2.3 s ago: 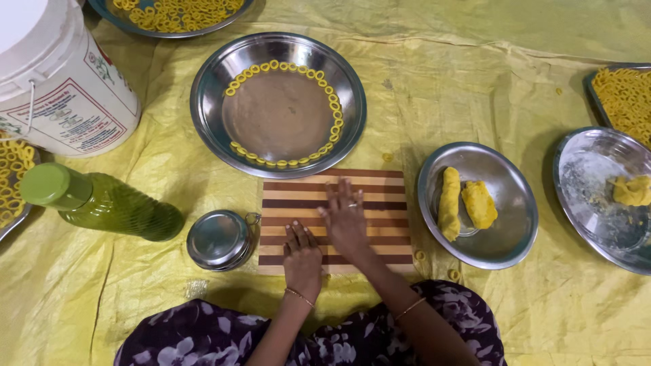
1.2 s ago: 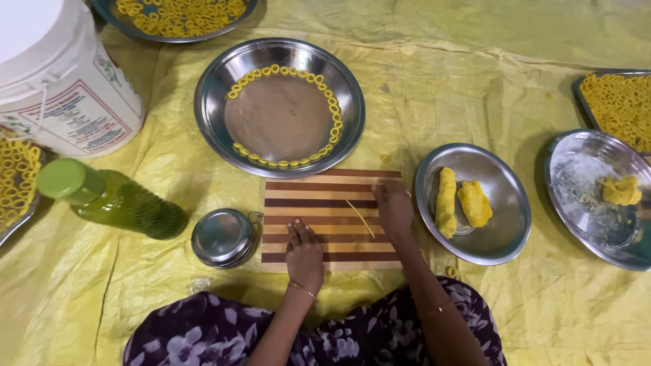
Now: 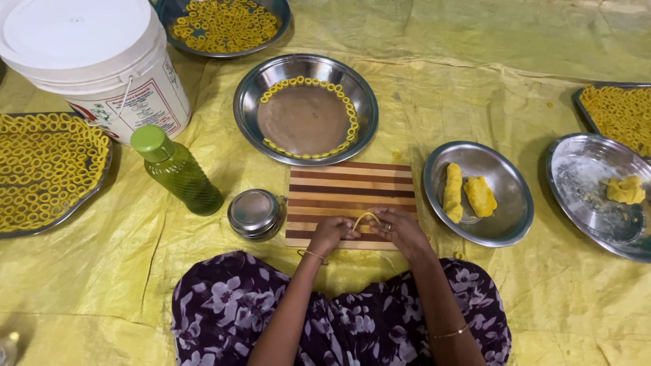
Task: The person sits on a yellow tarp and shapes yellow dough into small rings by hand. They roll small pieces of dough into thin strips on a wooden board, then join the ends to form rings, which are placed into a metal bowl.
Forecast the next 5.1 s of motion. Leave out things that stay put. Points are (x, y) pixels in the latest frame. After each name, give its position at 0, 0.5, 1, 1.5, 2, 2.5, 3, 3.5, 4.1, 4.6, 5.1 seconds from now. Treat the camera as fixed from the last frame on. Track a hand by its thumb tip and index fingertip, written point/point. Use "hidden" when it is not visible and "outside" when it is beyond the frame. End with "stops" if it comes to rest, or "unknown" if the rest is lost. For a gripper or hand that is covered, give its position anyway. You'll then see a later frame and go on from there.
yellow dough strip shaped into a ring: (365, 215) (359, 218) (356, 219) (358, 219) (358, 221) (358, 222) (353, 210) (348, 209) (350, 211) hidden hidden
left hand: (351, 226)/(355, 225) (349, 219)/(352, 218) (351, 221)/(352, 218) (353, 222)/(354, 218) (354, 224)/(357, 218) (353, 223)/(357, 221) (346, 212)/(349, 212) (347, 213)/(351, 206) (349, 212)/(353, 205) (283, 150)/(288, 144) (264, 138)/(261, 133)
right hand: (378, 212)/(372, 211) (371, 223)/(369, 219) (364, 223)/(364, 219) (364, 220)/(365, 217) (366, 221)/(366, 218) (367, 220)/(366, 218) (374, 219)/(371, 214) (373, 219)/(374, 210) (375, 218)/(373, 208) (373, 209)/(370, 199) (377, 207)/(372, 199)

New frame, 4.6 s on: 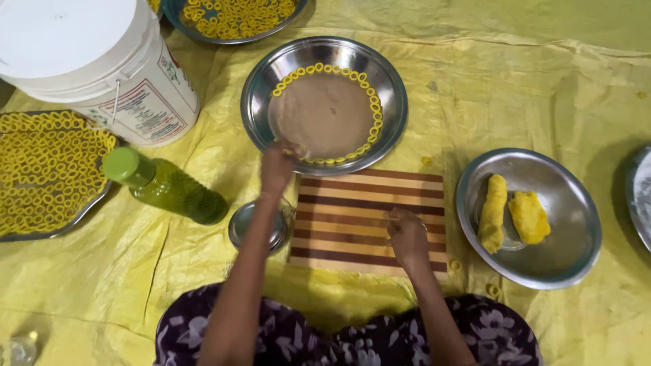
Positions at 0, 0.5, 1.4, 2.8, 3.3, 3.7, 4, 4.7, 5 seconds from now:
left hand: (291, 154)/(297, 147) (275, 134)/(273, 128) (340, 222)/(345, 214) (314, 233)/(318, 223) stops
right hand: (392, 225)/(389, 213) (395, 223)/(391, 213) (430, 210)/(429, 201) (505, 239)/(510, 236) (508, 231)/(511, 222) (427, 223)/(423, 221) (397, 230)/(396, 230) (403, 236)/(400, 226) (401, 237)/(400, 236)

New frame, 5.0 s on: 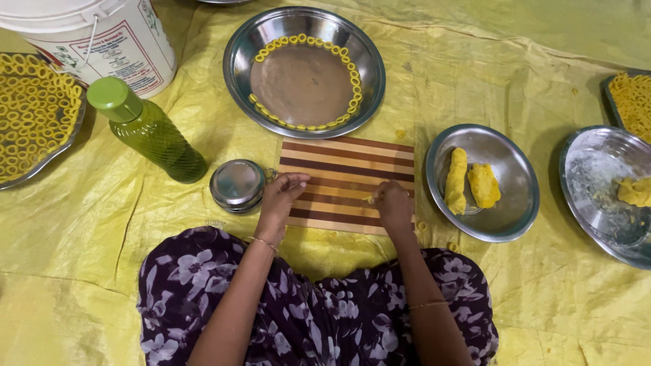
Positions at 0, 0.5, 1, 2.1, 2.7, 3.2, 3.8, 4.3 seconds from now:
left hand: (304, 182)/(308, 178) (306, 183)/(310, 178) (305, 183)/(309, 178) (303, 208)/(303, 184) stops
right hand: (378, 197)/(378, 196) (356, 200)/(366, 192) (381, 195)/(378, 188) (348, 170)/(365, 148) (367, 160)/(385, 138) (333, 174)/(347, 152) (338, 173)/(353, 151) (314, 189)/(322, 164)

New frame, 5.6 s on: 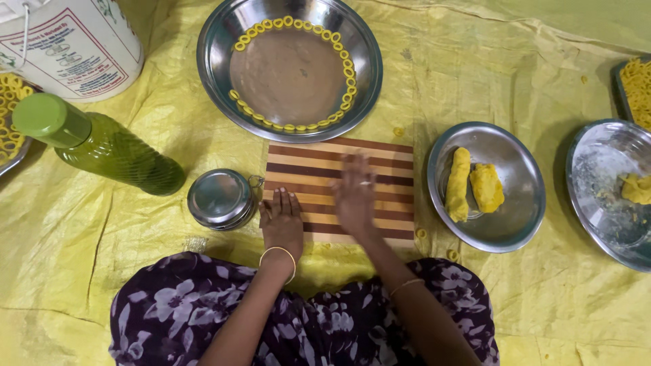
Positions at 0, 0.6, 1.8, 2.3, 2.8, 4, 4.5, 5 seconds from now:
left hand: (291, 221)/(289, 192) (293, 222)/(292, 194) (428, 327)/(420, 255) (434, 354)/(430, 268) (332, 238)/(318, 212) (317, 240)/(305, 238) (319, 246)/(305, 239) (317, 249)/(304, 239)
right hand: (331, 181)/(348, 156) (333, 178)/(350, 154) (536, 148)/(539, 115) (546, 158)/(520, 107) (380, 146)/(404, 127) (316, 184)/(327, 158) (324, 181)/(337, 153) (367, 162)/(385, 141)

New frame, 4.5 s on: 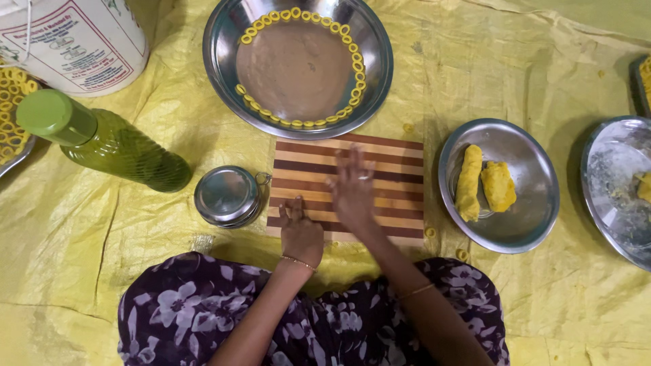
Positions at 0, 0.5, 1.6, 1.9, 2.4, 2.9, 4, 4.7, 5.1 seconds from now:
yellow dough strip shaped into a ring: hidden hidden hidden (374, 183) (366, 193) (358, 203) (355, 192) (353, 202) (343, 193)
left hand: (324, 244)/(309, 236) (322, 246)/(309, 236) (318, 240)/(309, 231) (316, 240)/(308, 239) (326, 243)/(308, 242) (316, 244)/(306, 238) (334, 231)/(322, 225) (332, 192)/(331, 184) (329, 200)/(334, 202)
right hand: (330, 179)/(343, 150) (374, 159)/(392, 138) (363, 165)/(381, 141) (391, 145)/(410, 129) (340, 177)/(361, 154) (388, 164)/(411, 148) (362, 200)/(369, 191) (363, 202)/(358, 198) (359, 196)/(354, 190)

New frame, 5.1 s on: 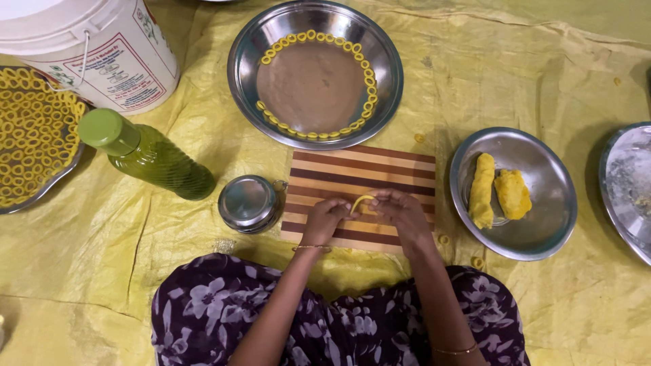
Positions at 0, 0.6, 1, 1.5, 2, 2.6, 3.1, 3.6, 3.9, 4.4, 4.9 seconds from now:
left hand: (348, 207)/(353, 208) (355, 210)/(356, 205) (361, 212)/(364, 204) (361, 214)/(364, 206) (356, 215)/(358, 210) (354, 204)/(358, 205) (350, 200)/(358, 205) (350, 198)/(357, 203) (352, 204)/(352, 203) (353, 214)/(352, 210) (356, 216)/(353, 213)
right hand: (376, 201)/(371, 196) (369, 215)/(369, 208) (370, 214)/(372, 207) (371, 213)/(374, 206) (380, 210)/(379, 203) (378, 218)/(378, 207) (377, 217)/(375, 206) (377, 212)/(372, 200) (360, 211)/(354, 202) (356, 214)/(347, 201) (355, 217)/(346, 203)

